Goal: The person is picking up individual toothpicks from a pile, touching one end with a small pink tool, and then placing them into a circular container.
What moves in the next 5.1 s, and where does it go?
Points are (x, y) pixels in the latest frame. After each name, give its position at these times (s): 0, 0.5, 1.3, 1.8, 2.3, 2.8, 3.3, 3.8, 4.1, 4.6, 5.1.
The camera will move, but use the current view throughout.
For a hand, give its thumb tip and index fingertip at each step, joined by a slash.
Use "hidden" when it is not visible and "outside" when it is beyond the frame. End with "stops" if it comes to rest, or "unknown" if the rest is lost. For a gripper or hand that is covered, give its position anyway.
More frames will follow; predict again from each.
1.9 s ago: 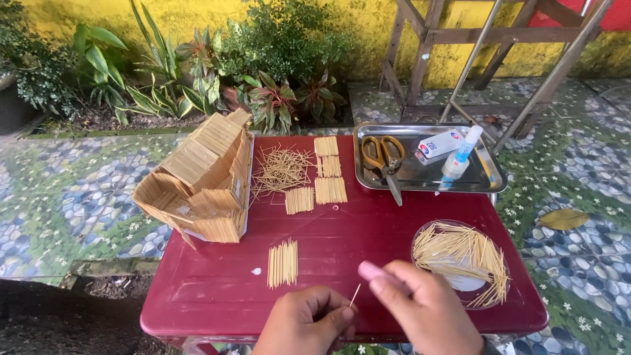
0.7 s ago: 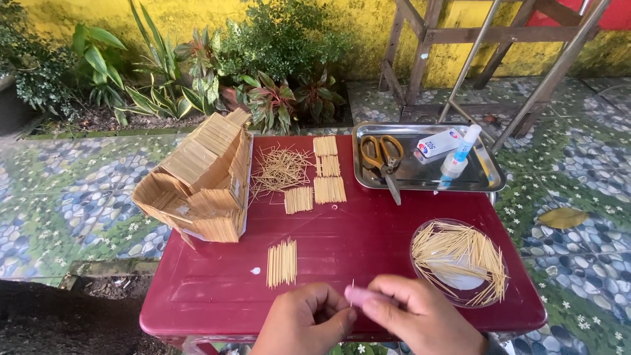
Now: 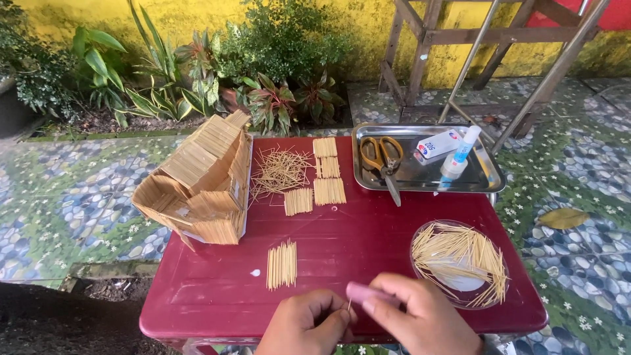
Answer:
small pink nail file: (371, 295) (389, 279) (468, 255) (458, 274) (457, 272) (451, 272) (455, 273) (446, 270) (449, 274) (455, 262) (387, 289)
left hand: (349, 310)/(351, 328) (302, 295)/(310, 294) (268, 271)/(269, 272) (295, 281)/(298, 278) (295, 282)/(302, 280) (297, 285)/(302, 281) (301, 286)/(306, 283) (299, 283)/(304, 280) (299, 286)/(304, 284) (301, 285)/(306, 282) (367, 314)/(366, 311)
right hand: (359, 298)/(362, 308) (378, 283)/(378, 298) (454, 267)/(459, 276) (451, 279)/(480, 297) (445, 277)/(465, 294) (446, 276)/(465, 287) (452, 276)/(482, 299) (443, 279)/(463, 294) (444, 274)/(472, 299) (445, 267)/(473, 284) (361, 295)/(365, 308)

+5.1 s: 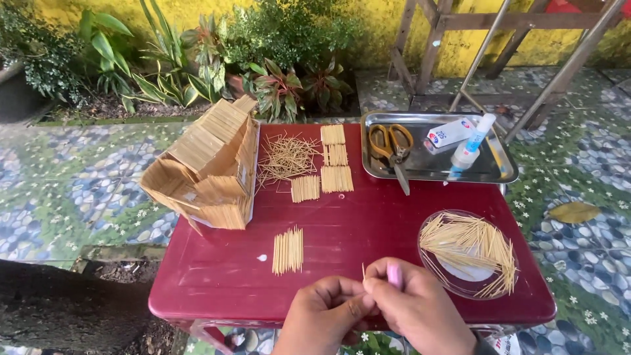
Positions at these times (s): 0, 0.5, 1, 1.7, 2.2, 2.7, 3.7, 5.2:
small pink nail file: (394, 275) (371, 289) (378, 291) (380, 282) (379, 292) (377, 294) (375, 296) (390, 301)
wooden toothpick: (364, 278) (356, 275) (363, 280) (360, 283) (359, 283) (359, 283) (358, 295) (359, 294)
left hand: (374, 299)/(373, 296) (358, 287)/(359, 294) (360, 296)/(361, 305) (358, 293)/(363, 306) (349, 285)/(347, 298) (362, 300)/(361, 303) (357, 301)/(362, 315) (360, 297)/(359, 306)
right hand: (368, 280)/(372, 293) (364, 287)/(365, 312) (366, 288)/(368, 305) (371, 281)/(373, 300) (372, 296)/(357, 296) (365, 292)/(367, 304) (370, 295)/(367, 300) (365, 325)/(366, 280)

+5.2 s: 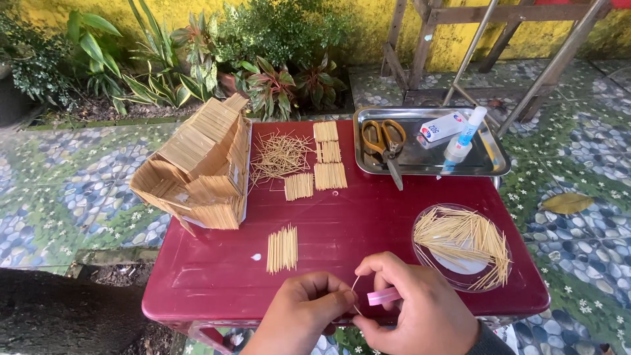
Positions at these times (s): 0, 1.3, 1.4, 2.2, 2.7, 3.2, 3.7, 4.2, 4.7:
small pink nail file: (385, 296) (409, 275) (414, 273) (471, 248) (465, 248) (405, 264) (378, 265) (368, 273) (371, 266)
wooden toothpick: hidden hidden hidden hidden hidden (366, 262) (341, 271) (346, 275) (351, 281)
left hand: (355, 293)/(354, 302) (283, 172)/(290, 171) (287, 177)/(290, 176) (295, 244)/(306, 249) (303, 251)/(313, 256) (349, 281)/(354, 275) (347, 280)/(349, 283) (353, 290)/(353, 286) (356, 296)/(351, 301)
right hand: (360, 321)/(360, 276) (391, 277)/(390, 278) (400, 274)/(395, 273) (452, 259)/(494, 265) (458, 248)/(482, 268) (374, 275)/(374, 290) (368, 267)/(362, 284) (361, 273)/(363, 294) (363, 267)/(366, 289)

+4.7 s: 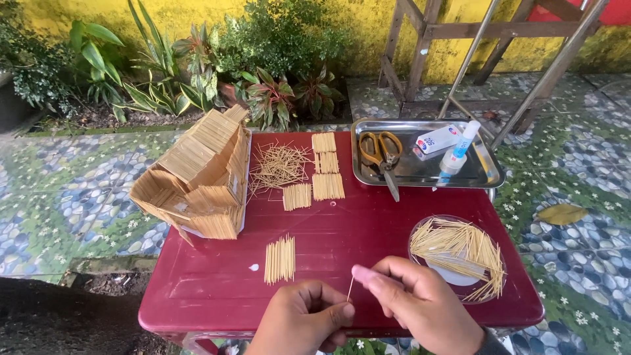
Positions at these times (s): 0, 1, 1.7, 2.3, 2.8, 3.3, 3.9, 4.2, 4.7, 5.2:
small pink nail file: (369, 277) (363, 288) (369, 284) (374, 268) (387, 278) (370, 302) (390, 282) (412, 268) (468, 259) (458, 259)
wooden toothpick: (349, 293) (335, 288) (350, 294) (352, 300) (345, 294) (347, 300) (257, 253) hidden hidden hidden
left hand: (354, 307)/(349, 313) (347, 297)/(344, 308) (355, 311)/(351, 320) (355, 312)/(355, 322) (349, 304)/(352, 315) (350, 306)/(351, 316) (256, 265)/(259, 268) (258, 264)/(261, 266) (276, 265)/(276, 257) (303, 280)/(309, 281)
right hand: (360, 278)/(363, 300) (358, 289)/(347, 302) (362, 287)/(358, 303) (365, 274)/(369, 298) (375, 294)/(369, 283) (349, 339)/(345, 276) (367, 301)/(368, 251) (394, 278)/(389, 247) (456, 272)/(471, 286) (457, 267)/(480, 281)

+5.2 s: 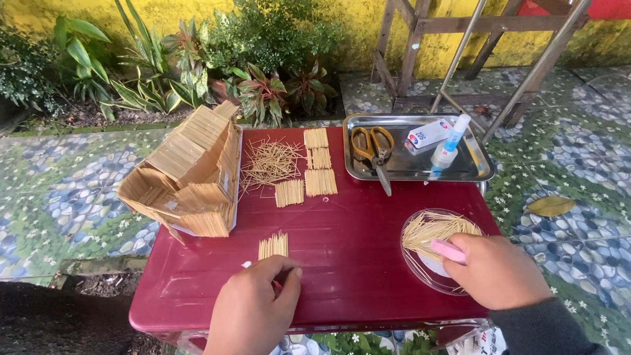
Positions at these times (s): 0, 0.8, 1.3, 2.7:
small pink nail file: (449, 251) (448, 247) (395, 261) (378, 273)
wooden toothpick: hidden hidden (365, 277) (347, 286)
left hand: (295, 276)/(301, 277) (302, 278)/(309, 277) (346, 297)/(349, 288) (338, 287)/(339, 297)
right hand: (447, 260)/(470, 272) (439, 253)/(465, 269) (368, 272)/(371, 289) (348, 284)/(351, 298)

